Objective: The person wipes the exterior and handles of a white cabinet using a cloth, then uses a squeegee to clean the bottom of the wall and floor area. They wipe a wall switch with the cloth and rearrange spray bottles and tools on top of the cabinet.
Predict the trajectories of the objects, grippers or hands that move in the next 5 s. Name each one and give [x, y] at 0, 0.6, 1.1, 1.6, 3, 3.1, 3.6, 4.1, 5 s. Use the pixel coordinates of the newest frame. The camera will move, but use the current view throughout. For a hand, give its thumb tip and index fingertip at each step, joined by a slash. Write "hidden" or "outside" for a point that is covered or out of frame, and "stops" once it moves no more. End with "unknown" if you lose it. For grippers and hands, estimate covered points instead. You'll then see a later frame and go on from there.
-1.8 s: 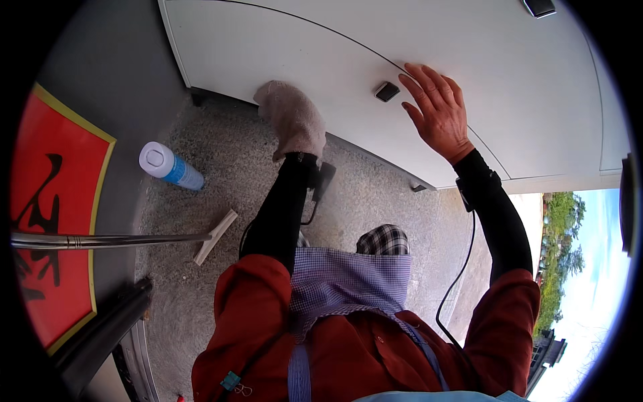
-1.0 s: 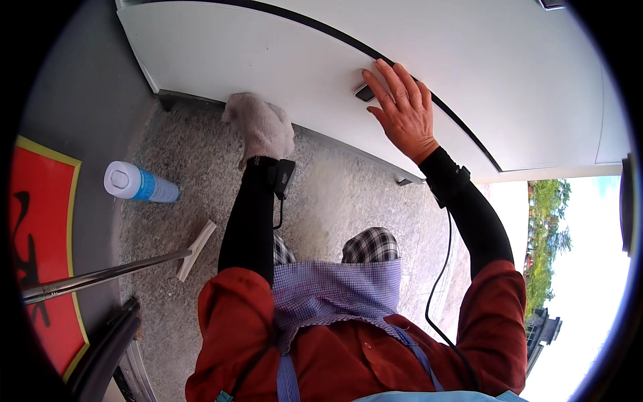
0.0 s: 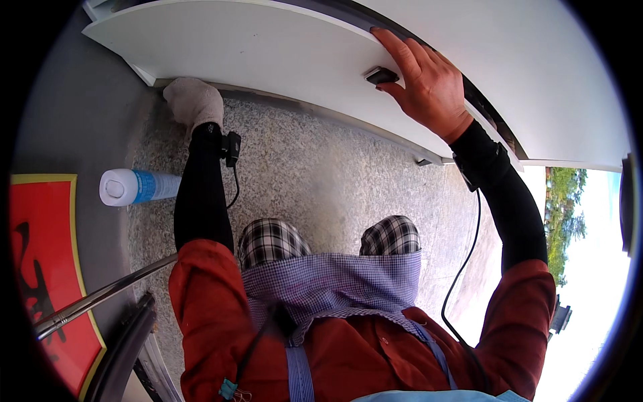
gray cleaning cloth: [194, 103] [353, 145] [260, 128] [168, 107] [307, 145] [317, 150] [365, 151] [411, 178] [332, 143]
white tilt-out cabinet door: [344, 75] [336, 73] [328, 70] [329, 68] [343, 83] stops
left hand: [226, 103]/[210, 97] [359, 134]/[349, 126] [285, 113]/[287, 103] [177, 95]/[172, 93] [332, 110]/[327, 122] [346, 121]/[340, 132] [388, 167]/[391, 159] [384, 179]/[399, 174] [398, 82]/[462, 73]
right hand: [383, 83]/[375, 33] [374, 78]/[365, 29] [383, 77]/[373, 27] [387, 79]/[376, 27] [401, 88]/[397, 76] [402, 108]/[400, 96] [373, 162]/[370, 135] [434, 175]/[423, 165] [348, 125]/[342, 123]

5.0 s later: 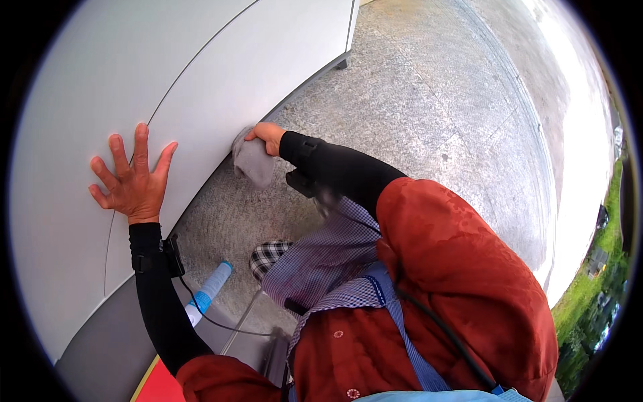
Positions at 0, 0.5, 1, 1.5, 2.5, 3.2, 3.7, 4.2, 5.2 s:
gray cleaning cloth: [253, 159] [288, 119] [316, 133] [311, 130] [274, 128] [277, 129] [284, 110] [262, 117] [283, 111]
white tilt-out cabinet door: [173, 184] [173, 184] [173, 184] [169, 181] [184, 171] [187, 169] [187, 168] stops
left hand: [174, 148]/[141, 123] [173, 148]/[140, 125] [177, 153]/[156, 132] [192, 152]/[165, 134] [210, 145]/[208, 122] [222, 131]/[246, 107] [230, 127]/[253, 106] [230, 128]/[253, 106] [238, 125]/[257, 103]
right hand: [243, 138]/[244, 137] [291, 97]/[293, 96] [312, 104]/[307, 112] [302, 105]/[300, 112] [260, 107]/[266, 107] [266, 120]/[274, 112] [275, 138]/[275, 131] [271, 129]/[272, 124] [284, 119]/[288, 112]

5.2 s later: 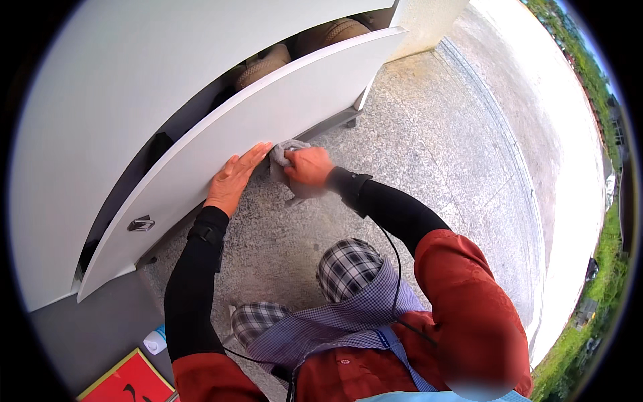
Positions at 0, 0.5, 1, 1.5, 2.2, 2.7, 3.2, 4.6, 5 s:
gray cleaning cloth: [287, 161] [352, 145] [275, 218] [168, 245] [164, 288] [172, 274] [134, 261] [142, 263] [90, 294]
white tilt-out cabinet door: [183, 196] [177, 197] [157, 212] stops
left hand: [240, 166]/[265, 148] [235, 165]/[264, 149] [252, 179]/[265, 160] [168, 262]/[164, 231] [148, 307]/[138, 271] [168, 290]/[165, 267] [136, 244]/[122, 251] [138, 251]/[139, 262] [82, 270]/[77, 287]
right hand: [288, 170]/[292, 163] [347, 134]/[355, 129] [266, 214]/[262, 202] [206, 269]/[182, 252] [165, 304]/[135, 264] [157, 258]/[144, 232] unknown

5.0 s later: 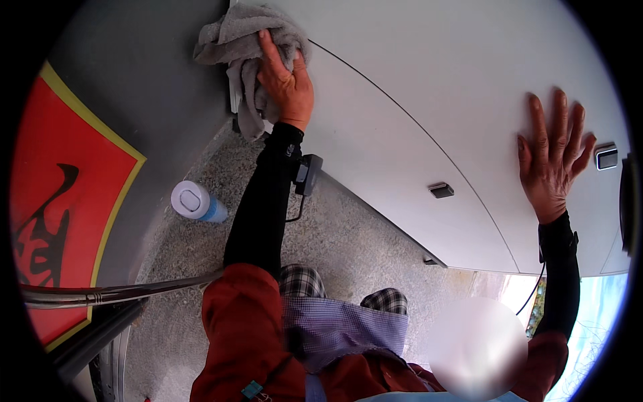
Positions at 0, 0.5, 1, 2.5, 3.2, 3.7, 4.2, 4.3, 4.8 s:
gray cleaning cloth: [249, 58] [361, 140] [386, 211] [414, 244] [333, 194] [254, 66] [253, 162] [236, 129] [246, 154]
left hand: [300, 54]/[261, 32] [402, 159]/[383, 131] [393, 223]/[391, 206] [436, 236]/[433, 208] [240, 253]/[235, 232] [247, 259]/[240, 241] [242, 303]/[228, 287] [243, 305]/[229, 289] [243, 312]/[231, 300]
right hand: [519, 131]/[532, 101] [525, 125]/[531, 93] [510, 127]/[528, 87] [417, 251]/[430, 219] [334, 186]/[336, 157] [254, 64]/[276, 7] [249, 145]/[250, 132] [241, 117]/[239, 97] [243, 139]/[245, 129]

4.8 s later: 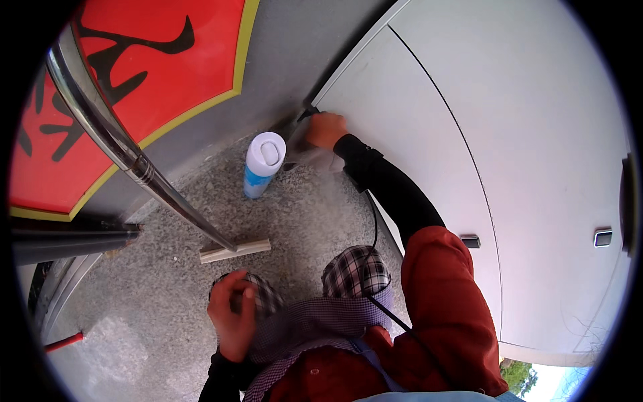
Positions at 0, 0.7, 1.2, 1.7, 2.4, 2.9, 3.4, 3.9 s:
gray cleaning cloth: [309, 149] [315, 149] [310, 150] [340, 208] [225, 290] [170, 332] [163, 326] [161, 329]
left hand: [251, 291]/[245, 274] [247, 291]/[247, 281] [247, 288]/[246, 278] [249, 272]/[233, 251] [245, 307]/[183, 258] [152, 359]/[147, 327] [149, 353]/[148, 327] [149, 358]/[145, 332]
right hand: [315, 133]/[319, 126] [324, 133]/[327, 126] [311, 142]/[312, 134] [341, 201]/[338, 183] [222, 304]/[185, 267] [133, 236]/[117, 221] [171, 226]/[155, 208] [155, 249]/[140, 229]

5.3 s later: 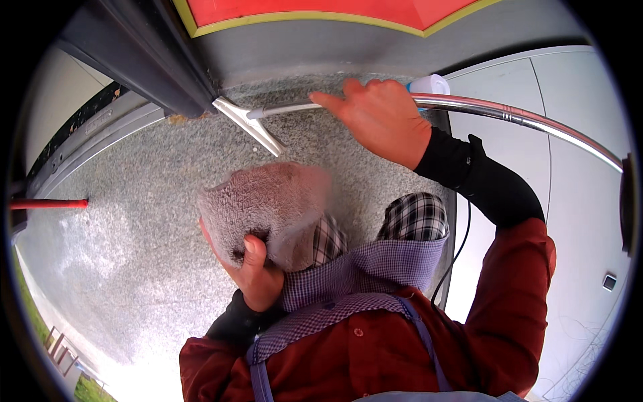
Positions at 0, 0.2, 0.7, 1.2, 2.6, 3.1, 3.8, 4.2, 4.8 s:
gray cleaning cloth: [263, 211] [264, 213] [270, 211] [284, 208] [289, 205] [285, 208] [288, 205] [281, 202] [271, 194]
long metal-handled squeegee: [432, 100] [433, 113] [433, 141] [411, 173] [404, 169] [408, 131] [368, 120] [372, 117] [418, 140]
left hand: [237, 238]/[232, 201] [241, 241]/[234, 201] [249, 238]/[244, 196] [272, 230]/[243, 192] [281, 227]/[245, 190] [281, 229]/[242, 188] [277, 226]/[243, 185] [274, 222]/[241, 184] [223, 197]/[232, 166]
right hand: [356, 114]/[324, 94] [362, 115]/[337, 96] [371, 130]/[342, 105] [350, 150]/[323, 124] [344, 157]/[320, 127] [361, 130]/[314, 109] [306, 130]/[286, 112] [315, 128]/[275, 103] [359, 133]/[320, 112]

